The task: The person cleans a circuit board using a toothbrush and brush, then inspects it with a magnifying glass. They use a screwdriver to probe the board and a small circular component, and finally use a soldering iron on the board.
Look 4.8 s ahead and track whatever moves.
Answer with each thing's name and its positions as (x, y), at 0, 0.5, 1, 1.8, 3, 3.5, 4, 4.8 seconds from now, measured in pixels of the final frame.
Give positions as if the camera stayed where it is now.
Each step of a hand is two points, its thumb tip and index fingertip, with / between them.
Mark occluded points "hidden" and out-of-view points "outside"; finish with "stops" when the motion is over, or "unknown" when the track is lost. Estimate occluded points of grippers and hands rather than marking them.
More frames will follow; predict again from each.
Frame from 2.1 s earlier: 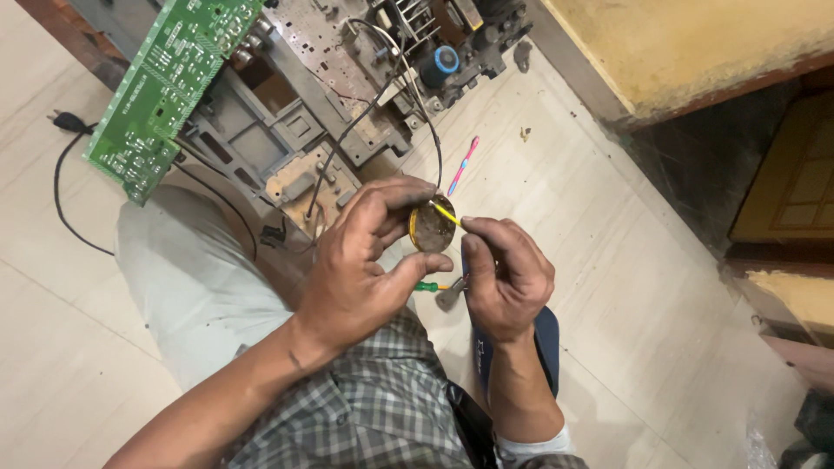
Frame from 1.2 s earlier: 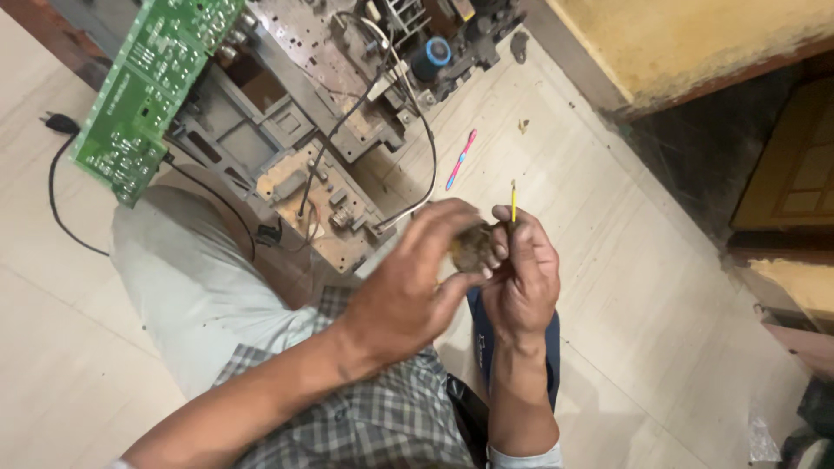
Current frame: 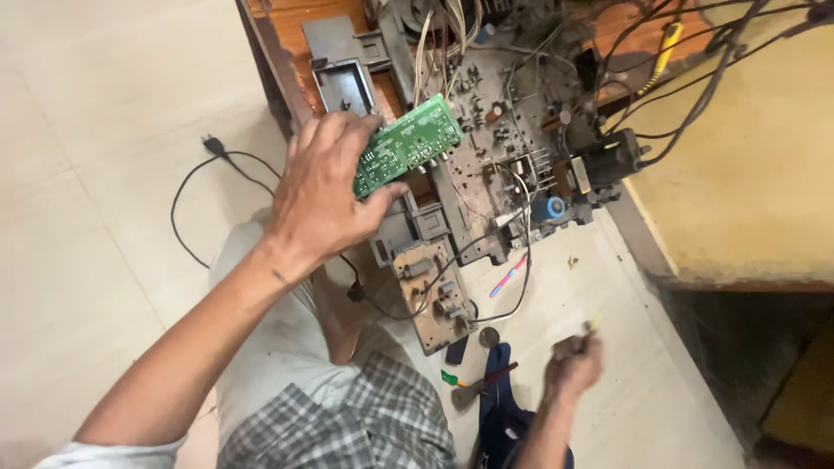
thin yellow stick tool: (594, 324) (456, 176) (432, 156) (433, 154) (436, 163) (428, 159) (431, 157) (419, 166)
long green circuit board: (378, 159) (368, 164) (362, 164) stops
right hand: (599, 327)/(587, 318) (502, 202)/(501, 188) (475, 173)/(474, 162) (478, 171)/(476, 161) (480, 182)/(477, 171) (472, 178)/(471, 168) (476, 177)/(475, 167) (467, 185)/(465, 173)

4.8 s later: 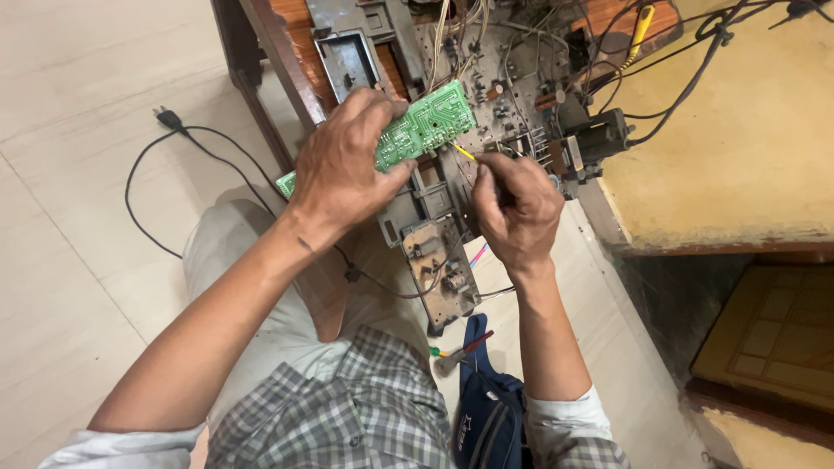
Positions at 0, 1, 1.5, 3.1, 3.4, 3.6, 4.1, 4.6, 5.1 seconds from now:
thin yellow stick tool: (464, 152) (453, 159) (450, 157) hidden (517, 308) stops
long green circuit board: (380, 143) (380, 144) (381, 144) hidden (334, 137) (359, 139) (390, 141) (389, 140) (380, 137)
yellow-handled soldering iron: (644, 20) (644, 20) (644, 20) hidden hidden hidden hidden (753, 328) (562, 200)
right hand: (483, 167)/(483, 156) (474, 166)/(474, 158) (468, 176)/(469, 164) (510, 317)/(506, 316) (565, 249)/(563, 245) (610, 188)/(610, 177) (658, 53)/(645, 50) (767, 351)/(750, 333) (588, 202)/(581, 194)

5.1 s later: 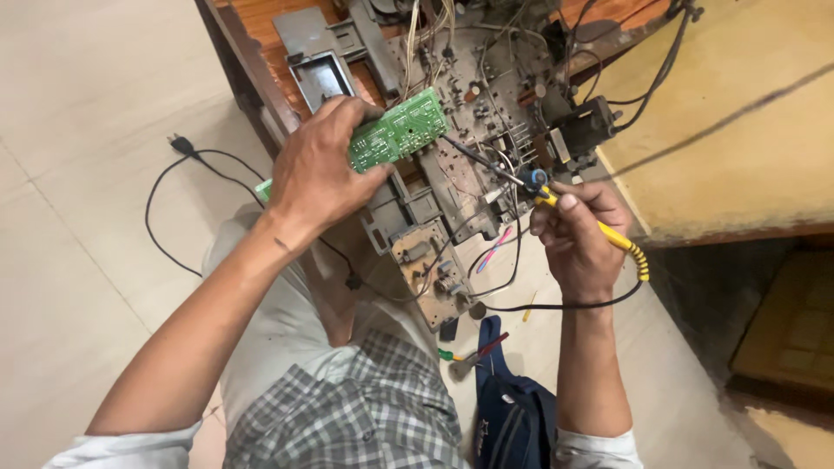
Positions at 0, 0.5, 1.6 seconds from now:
yellow-handled soldering iron: (550, 197) (535, 190) (540, 178)
right hand: (571, 198)/(564, 191) (555, 181)/(547, 188) (558, 168)/(553, 176)

